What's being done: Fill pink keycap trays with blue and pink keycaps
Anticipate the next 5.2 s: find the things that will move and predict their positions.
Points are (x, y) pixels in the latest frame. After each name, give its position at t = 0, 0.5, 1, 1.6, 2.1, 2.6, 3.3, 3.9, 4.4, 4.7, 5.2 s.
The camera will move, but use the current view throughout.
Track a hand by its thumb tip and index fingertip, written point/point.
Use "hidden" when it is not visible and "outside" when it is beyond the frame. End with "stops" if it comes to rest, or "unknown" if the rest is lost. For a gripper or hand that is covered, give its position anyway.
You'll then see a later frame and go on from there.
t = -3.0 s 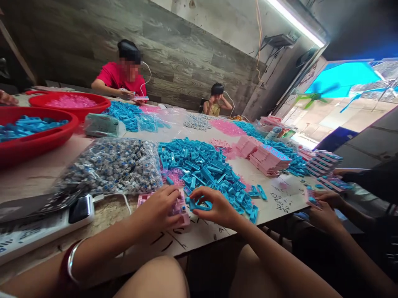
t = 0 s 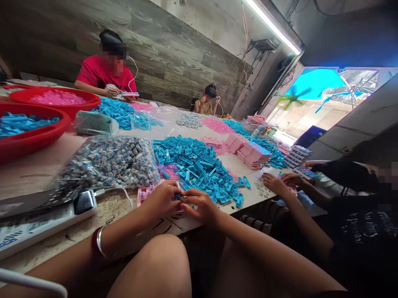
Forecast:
pink keycap tray: (159, 201) (160, 199) (167, 205) (167, 205) (168, 204) (168, 205) (168, 204) (165, 204) stops
blue keycap: (178, 196) (182, 195) (187, 203) stops
left hand: (183, 203)/(185, 200) (181, 202)/(182, 197) (184, 212)/(194, 199) (171, 189)/(174, 190) (172, 189)/(175, 189) (171, 189)/(174, 190) (168, 185)/(169, 189) (124, 169)/(132, 170) (128, 174)/(138, 172) (132, 173)/(135, 174) (130, 163)/(136, 161)
right hand: (182, 208)/(179, 206) (183, 198)/(182, 206) (185, 179)/(179, 172) (208, 173)/(202, 172) (205, 179)/(196, 176) (194, 177)/(186, 172) (190, 174)/(181, 168) (190, 170)/(182, 168) (190, 172)/(184, 170) (190, 169)/(185, 167) (193, 199)/(191, 193)

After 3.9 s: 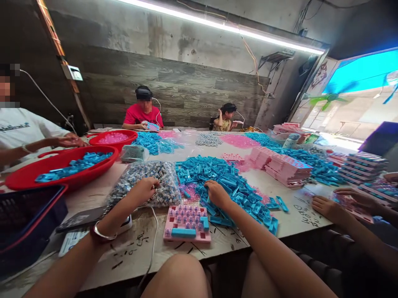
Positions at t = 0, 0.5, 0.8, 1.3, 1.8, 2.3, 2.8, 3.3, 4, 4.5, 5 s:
blue keycap: hidden hidden hidden (213, 212) (212, 222) (216, 223) (216, 223) (215, 224) (205, 230) (204, 231) hidden
left hand: (153, 188)/(159, 189) (155, 192)/(163, 191) (159, 192)/(161, 193) (157, 183)/(161, 181) (207, 234)/(207, 238) (209, 236)/(209, 236) (208, 235)/(206, 236) (205, 235)/(207, 233) (200, 233)/(200, 232) (202, 229)/(199, 239) (204, 232)/(199, 239)
right hand: (210, 188)/(203, 187) (211, 190)/(205, 189) (210, 187)/(206, 185) (213, 219)/(211, 213) (214, 230)/(210, 223) (222, 229)/(212, 223) (222, 228)/(212, 222) (218, 230)/(214, 223) (209, 236)/(204, 233) (207, 236)/(205, 242) (208, 234)/(208, 241)

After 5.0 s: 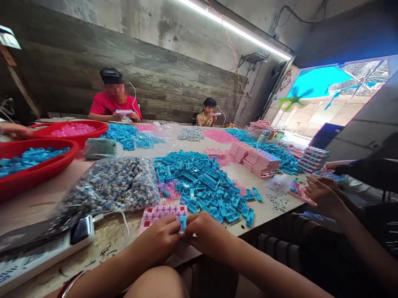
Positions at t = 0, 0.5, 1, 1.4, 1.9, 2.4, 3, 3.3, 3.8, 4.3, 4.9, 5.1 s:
pink keycap tray: (164, 223) (172, 223) (179, 227) (175, 225) (170, 226) (171, 225) (178, 225) (176, 227) (173, 231) (155, 242) stops
left hand: (184, 234)/(178, 242) (190, 245)/(180, 249) (188, 259)/(183, 259) (185, 238)/(187, 231) (179, 227)/(185, 227) (177, 227)/(183, 226) (183, 236)/(189, 224) (185, 245)/(189, 223) (172, 220)/(175, 215) (135, 191)/(137, 188) (134, 193)/(138, 193) (133, 193)/(138, 193)
right hand: (189, 234)/(188, 242) (187, 256)/(185, 247) (186, 258)/(193, 255) (181, 245)/(195, 239) (174, 240)/(190, 232) (174, 242)/(189, 233) (236, 192)/(234, 189) (235, 194)/(231, 189) (231, 191)/(230, 185) (203, 221)/(195, 218) (197, 226)/(188, 225) (194, 223)/(185, 222)

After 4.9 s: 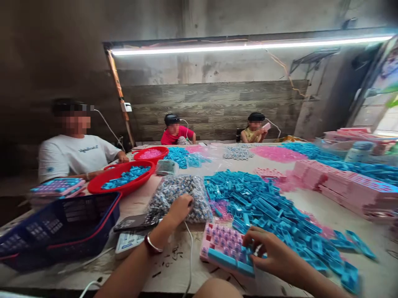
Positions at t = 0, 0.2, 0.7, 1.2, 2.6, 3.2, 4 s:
left hand: (189, 206)/(192, 206) (189, 206)/(192, 207) (189, 196)/(191, 192) (216, 228)/(223, 223) (226, 233)/(230, 231) (226, 239)/(231, 240) (224, 238)/(230, 241)
right hand: (255, 256)/(244, 251) (250, 251)/(240, 247) (237, 253)/(228, 250) (237, 254)/(230, 253) (243, 246)/(232, 239) stops

